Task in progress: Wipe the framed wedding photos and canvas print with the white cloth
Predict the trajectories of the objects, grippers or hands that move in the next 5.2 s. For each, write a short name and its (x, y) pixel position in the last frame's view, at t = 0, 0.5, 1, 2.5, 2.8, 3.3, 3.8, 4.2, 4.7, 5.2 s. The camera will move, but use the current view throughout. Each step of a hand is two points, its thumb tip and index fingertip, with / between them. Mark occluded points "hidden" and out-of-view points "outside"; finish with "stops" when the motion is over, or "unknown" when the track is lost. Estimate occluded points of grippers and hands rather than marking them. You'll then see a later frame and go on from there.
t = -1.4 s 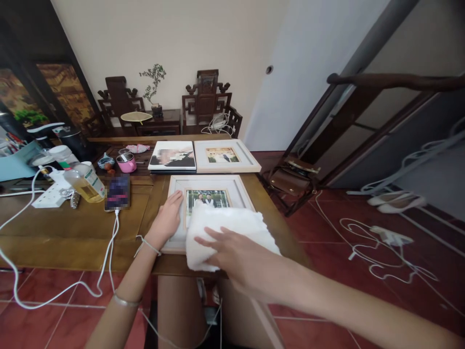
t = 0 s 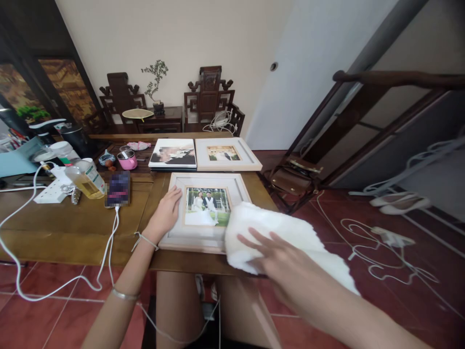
white cloth: (280, 244) (245, 166) (280, 245) (230, 175) (246, 232) (220, 174) (207, 214) (236, 197) (232, 222) (260, 226)
left hand: (178, 201)/(186, 192) (176, 203)/(186, 195) (174, 205)/(186, 193) (174, 206)/(186, 196) (174, 206)/(186, 196) (184, 199)/(183, 182) (179, 196)/(177, 180) (175, 208)/(187, 192) stops
right hand: (270, 272)/(242, 268) (248, 183)/(227, 177) (275, 271)/(240, 263) (222, 193)/(207, 187) (240, 260)/(215, 254) (202, 189)/(191, 180) (206, 246)/(188, 239) (230, 214)/(208, 206) (227, 238)/(203, 238) (258, 253)/(225, 242)

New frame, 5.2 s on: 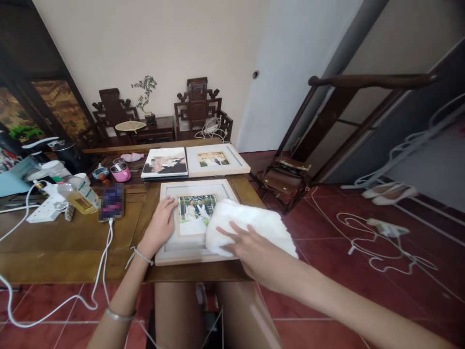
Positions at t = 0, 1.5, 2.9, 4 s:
white cloth: (248, 230) (230, 181) (251, 239) (262, 240)
left hand: (172, 212)/(180, 204) (166, 214)/(179, 202) (170, 205)/(168, 190) (164, 211)/(159, 203)
right hand: (249, 257)/(218, 249) (224, 197)/(210, 191) (257, 267)/(218, 266) (260, 259)/(236, 261)

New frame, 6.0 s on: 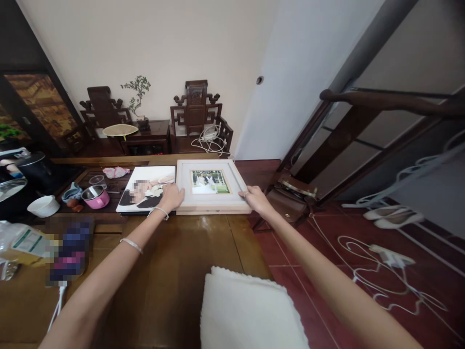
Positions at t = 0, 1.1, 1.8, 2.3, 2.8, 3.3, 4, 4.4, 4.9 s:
white cloth: (251, 312) (251, 320) (268, 284) (238, 293) (235, 253) (233, 253) (231, 245) stops
bride and groom close-up canvas print: (147, 188) (143, 191) (159, 251) (179, 329) (186, 274) (188, 270) stops
left hand: (183, 189)/(177, 190) (132, 204)/(125, 208) unknown
right hand: (240, 193)/(237, 193) outside outside/(268, 348) outside (240, 300)/(218, 289) (232, 292)/(212, 282) (227, 288)/(210, 276) (226, 286)/(209, 275) (224, 285)/(208, 273)

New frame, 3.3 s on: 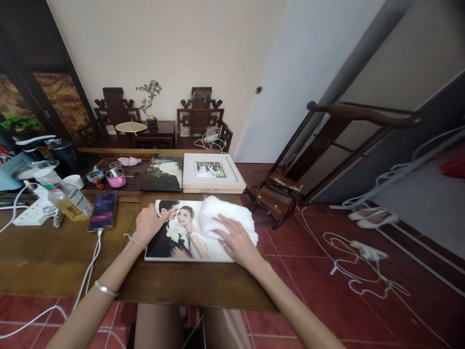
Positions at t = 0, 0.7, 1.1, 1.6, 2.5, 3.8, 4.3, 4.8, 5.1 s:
white cloth: (227, 222) (226, 215) (226, 215) (225, 214) (226, 214) (221, 210) (220, 209) (223, 240) (221, 208)
left hand: (171, 211)/(155, 212) (171, 230)/(168, 214) (171, 230)/(169, 217) (169, 230)/(169, 217) (168, 229)/(169, 217) (169, 229)/(168, 214) (169, 229)/(168, 213) (168, 226)/(169, 212) (170, 230)/(170, 213)
right hand: (226, 238)/(211, 232) (222, 236)/(210, 228) (222, 234)/(209, 227) (220, 234)/(208, 226) (219, 234)/(209, 226) (214, 227)/(205, 219) (212, 224)/(203, 217) (223, 272)/(206, 271) (213, 231)/(202, 226)

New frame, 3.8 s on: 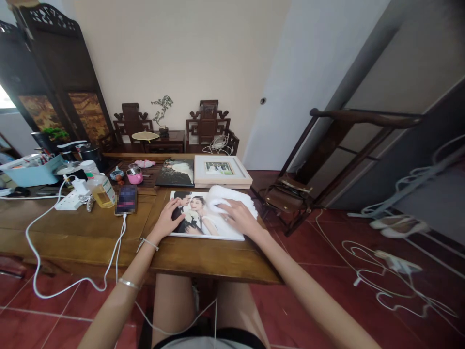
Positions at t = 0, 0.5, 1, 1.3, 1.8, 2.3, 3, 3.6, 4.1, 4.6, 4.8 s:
white cloth: (231, 205) (230, 203) (234, 230) (231, 202) (235, 223) (227, 204) (224, 197) (234, 230) (228, 207) (232, 209) (228, 196)
right hand: (225, 213)/(217, 207) (223, 211)/(215, 205) (234, 247)/(219, 247) (224, 216)/(214, 212) (234, 241)/(222, 242) (221, 218)/(212, 215) (216, 203)/(209, 199) (235, 249)/(223, 249) (221, 220)/(212, 218) (228, 220)/(216, 217) (220, 202)/(213, 197)

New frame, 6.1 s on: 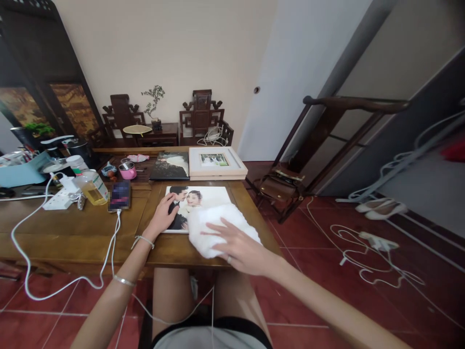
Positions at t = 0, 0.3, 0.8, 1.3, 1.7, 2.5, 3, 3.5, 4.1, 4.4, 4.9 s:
white cloth: (222, 230) (216, 198) (213, 216) (209, 187) (210, 223) (208, 224) (206, 191) (208, 213) (190, 186) (229, 189) (227, 208)
right hand: (222, 252)/(209, 253) (209, 210)/(200, 207) (209, 235)/(200, 234) (201, 194)/(193, 191) (210, 244)/(198, 243) (204, 245)/(192, 244) (196, 202)/(186, 197) (209, 228)/(200, 230) (183, 193)/(176, 191) (223, 199)/(216, 195) (221, 221)/(212, 221)

